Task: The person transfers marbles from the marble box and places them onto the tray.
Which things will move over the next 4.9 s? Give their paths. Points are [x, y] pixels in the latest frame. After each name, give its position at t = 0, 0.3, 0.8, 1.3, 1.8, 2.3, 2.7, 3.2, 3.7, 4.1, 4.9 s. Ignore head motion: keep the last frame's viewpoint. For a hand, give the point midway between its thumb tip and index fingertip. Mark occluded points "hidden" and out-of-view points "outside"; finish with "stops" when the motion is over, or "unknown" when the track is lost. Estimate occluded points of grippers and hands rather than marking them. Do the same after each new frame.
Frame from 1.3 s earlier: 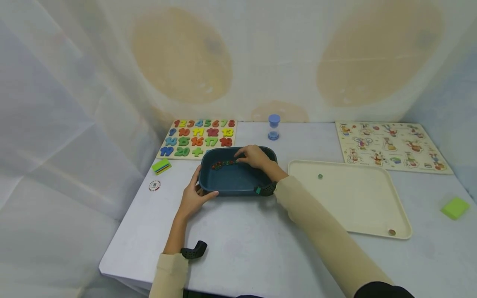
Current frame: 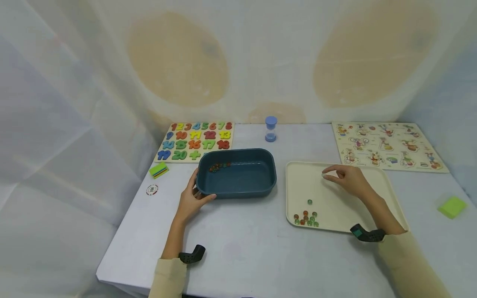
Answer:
green glass marble: [323, 174] [328, 182] [321, 189] [306, 203] [306, 203] [306, 203] [306, 203] [306, 203] hidden hidden hidden
red glass marble: hidden hidden hidden hidden [227, 167] [288, 166] [327, 185] [323, 192] [313, 206] stops
green glass marble: hidden hidden hidden hidden hidden hidden hidden hidden hidden [220, 168] [310, 175]
right hand: [324, 174] [328, 182] [263, 158] [230, 162] [230, 166] [292, 166] [329, 183] [286, 160] [224, 159] [225, 166] [311, 174]

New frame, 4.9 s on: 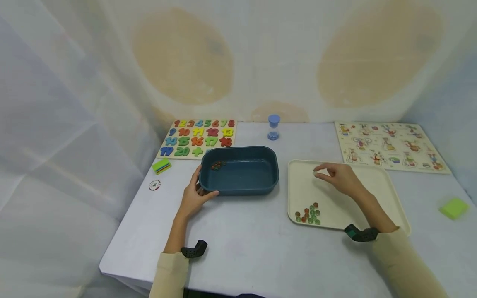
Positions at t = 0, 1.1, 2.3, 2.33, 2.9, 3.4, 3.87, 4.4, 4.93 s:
green glass marble: [315, 172] [315, 204] [315, 204] [315, 204] [315, 204] [315, 204] [315, 204] hidden hidden
brownish glass marble: hidden hidden [220, 166] [220, 167] [234, 159] [323, 169] [322, 178] [322, 195] [322, 195]
right hand: [314, 173] [225, 157] [220, 167] [220, 167] [235, 159] [319, 168] [327, 171] [253, 154] [237, 163]

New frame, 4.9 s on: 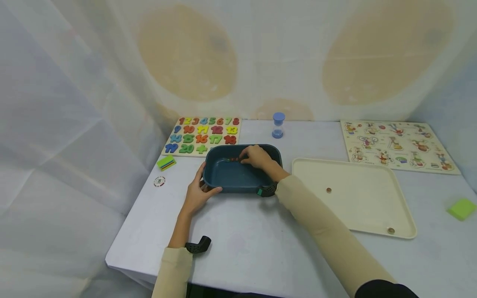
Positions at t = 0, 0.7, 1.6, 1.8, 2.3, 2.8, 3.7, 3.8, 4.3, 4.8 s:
red glass marble: [239, 160] [290, 151] [325, 180] [325, 180] [325, 180] [325, 180] [325, 180] hidden hidden hidden
green glass marble: hidden hidden hidden hidden [246, 158] [297, 152] [318, 172] [320, 174] [334, 187] [334, 187]
right hand: [241, 161] [289, 152] [269, 150] [249, 151] [246, 160] [295, 155] [308, 153] [289, 148] [238, 153] [238, 161]

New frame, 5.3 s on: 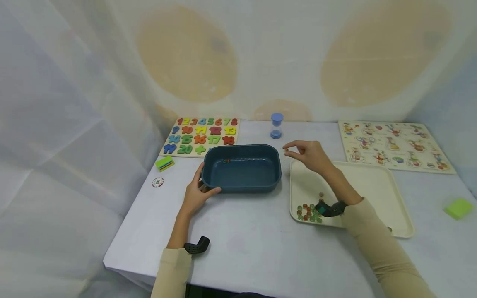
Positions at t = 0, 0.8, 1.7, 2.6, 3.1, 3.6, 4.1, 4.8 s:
red glass marble: [285, 151] hidden [328, 199] [328, 199] [328, 199] hidden hidden hidden
red glass marble: [228, 161] [228, 161] [227, 161] [314, 161] [330, 189] stops
right hand: [285, 152] [309, 162] [229, 161] [313, 161] [334, 173] [264, 145] [225, 156] [225, 164]

